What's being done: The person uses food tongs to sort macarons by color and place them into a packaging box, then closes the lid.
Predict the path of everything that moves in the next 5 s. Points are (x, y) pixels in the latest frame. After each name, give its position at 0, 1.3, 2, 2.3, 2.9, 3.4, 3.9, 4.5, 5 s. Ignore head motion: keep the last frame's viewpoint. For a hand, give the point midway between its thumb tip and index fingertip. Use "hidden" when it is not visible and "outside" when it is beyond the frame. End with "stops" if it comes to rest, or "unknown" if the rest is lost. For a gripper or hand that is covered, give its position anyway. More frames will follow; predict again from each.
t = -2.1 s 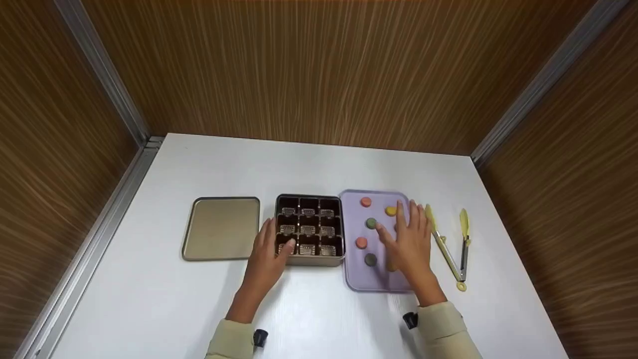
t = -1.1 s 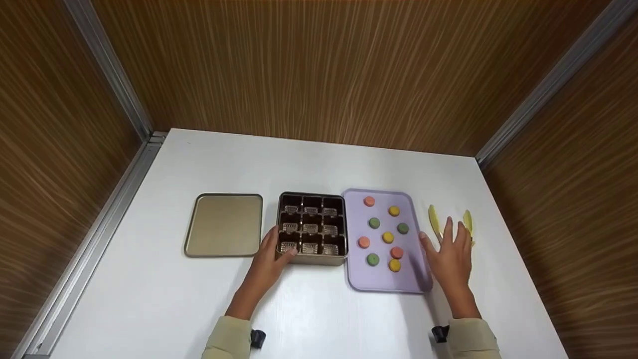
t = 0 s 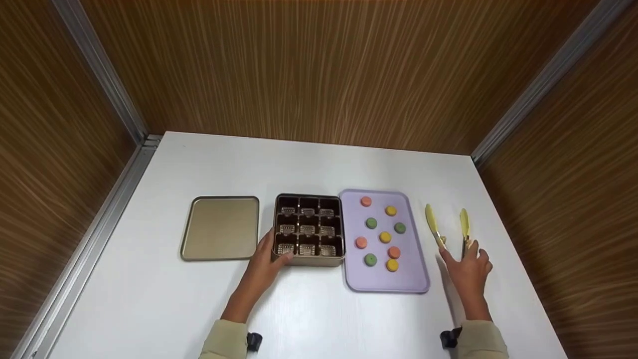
yellow-tipped metal tongs: (454, 244) (454, 245) (453, 246) (453, 246) (451, 246) (448, 245) (443, 240) (428, 241) (416, 236)
right hand: (464, 244) (460, 249) (459, 247) (460, 246) (460, 246) (457, 246) (452, 243) (439, 247) (427, 240)

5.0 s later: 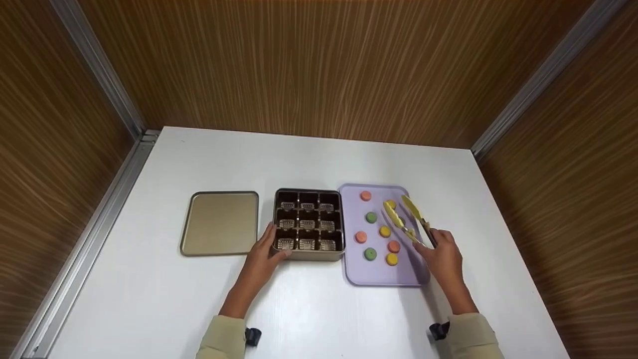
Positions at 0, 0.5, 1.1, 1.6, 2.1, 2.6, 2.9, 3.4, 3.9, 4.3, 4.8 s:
yellow-tipped metal tongs: (416, 230) (412, 228) (411, 226) (411, 226) (412, 227) (412, 227) (411, 227) (412, 227) (410, 224) (406, 220) (397, 216)
yellow macaron: (391, 204) (391, 204) (391, 204) (390, 204) (391, 205) (391, 204) (392, 204) (392, 204) (390, 202) (385, 198) (374, 193)
right hand: (427, 234) (424, 231) (422, 230) (421, 231) (421, 231) (421, 231) (420, 230) (421, 230) (420, 228) (417, 226) (408, 223)

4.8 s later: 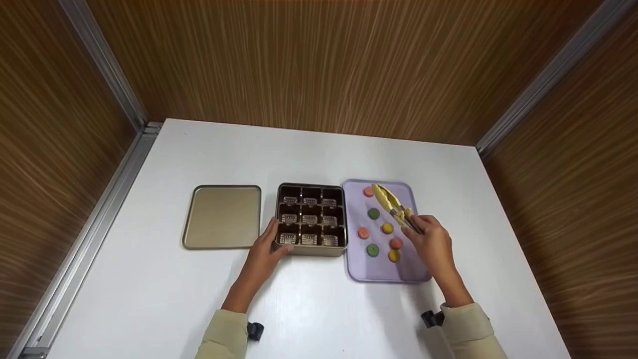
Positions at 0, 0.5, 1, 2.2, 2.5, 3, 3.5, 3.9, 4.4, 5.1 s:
yellow-tipped metal tongs: (401, 212) (382, 214) (350, 222) (314, 244) (315, 243) (317, 242) (331, 236) (354, 234) (384, 227) (399, 242)
yellow macaron: (378, 188) (358, 191) (325, 200) (285, 223) (285, 223) (287, 239) stops
right hand: (412, 220) (395, 223) (363, 230) (329, 249) (329, 249) (332, 249) (346, 246) (369, 243) (398, 237) (416, 252)

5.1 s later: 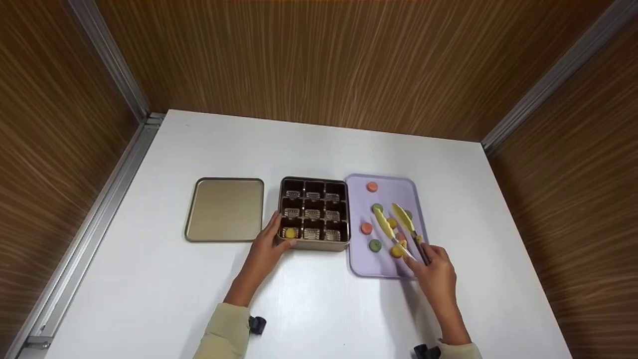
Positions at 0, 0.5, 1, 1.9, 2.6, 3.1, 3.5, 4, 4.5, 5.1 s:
yellow-tipped metal tongs: (403, 238) (409, 246) (409, 247) (409, 246) (408, 242) (403, 236) (392, 229) (373, 226) (348, 226) (324, 226)
yellow macaron: (392, 222) (392, 222) (391, 223) (390, 222) (388, 218) (381, 210) (370, 202) (349, 199) (322, 201) (298, 204)
right hand: (419, 248) (425, 257) (426, 257) (426, 256) (425, 253) (419, 246) (408, 240) (388, 236) (364, 234) (339, 234)

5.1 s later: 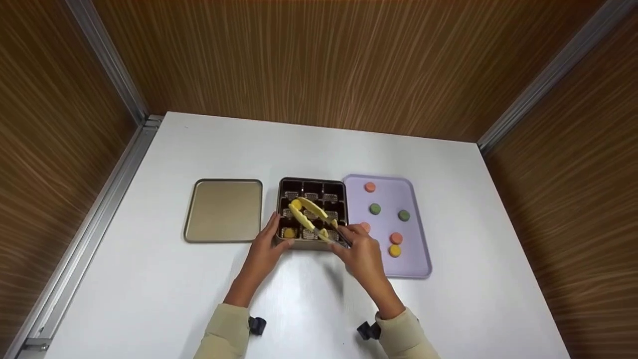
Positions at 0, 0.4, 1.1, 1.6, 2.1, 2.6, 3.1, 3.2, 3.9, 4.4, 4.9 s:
yellow-tipped metal tongs: (322, 225) (319, 228) (319, 228) (325, 229) (336, 234) (369, 245) (399, 259) (401, 260) (415, 272) (417, 280) (415, 280)
right hand: (338, 233) (335, 235) (334, 237) (339, 239) (350, 244) (387, 255) (413, 270) (414, 271) (427, 283) (431, 293) (430, 294)

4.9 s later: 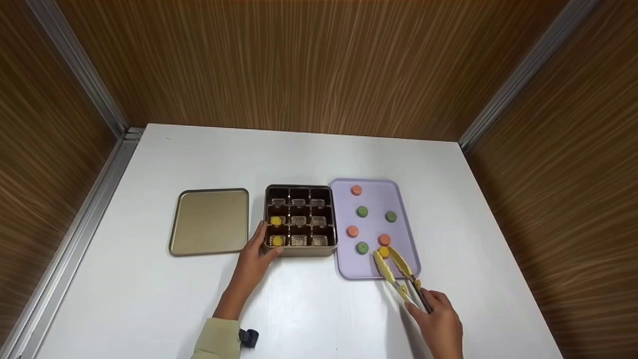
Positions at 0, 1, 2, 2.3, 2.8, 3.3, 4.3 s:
yellow-tipped metal tongs: (405, 280) (404, 278) (395, 265) (392, 258) (375, 244) (350, 232) (312, 218)
yellow macaron: (384, 251) (382, 250) (372, 236) (368, 231) (352, 216) (322, 205) (285, 197)
right hand: (420, 293) (420, 292) (408, 277) (405, 270) (392, 256) (364, 243) (325, 224)

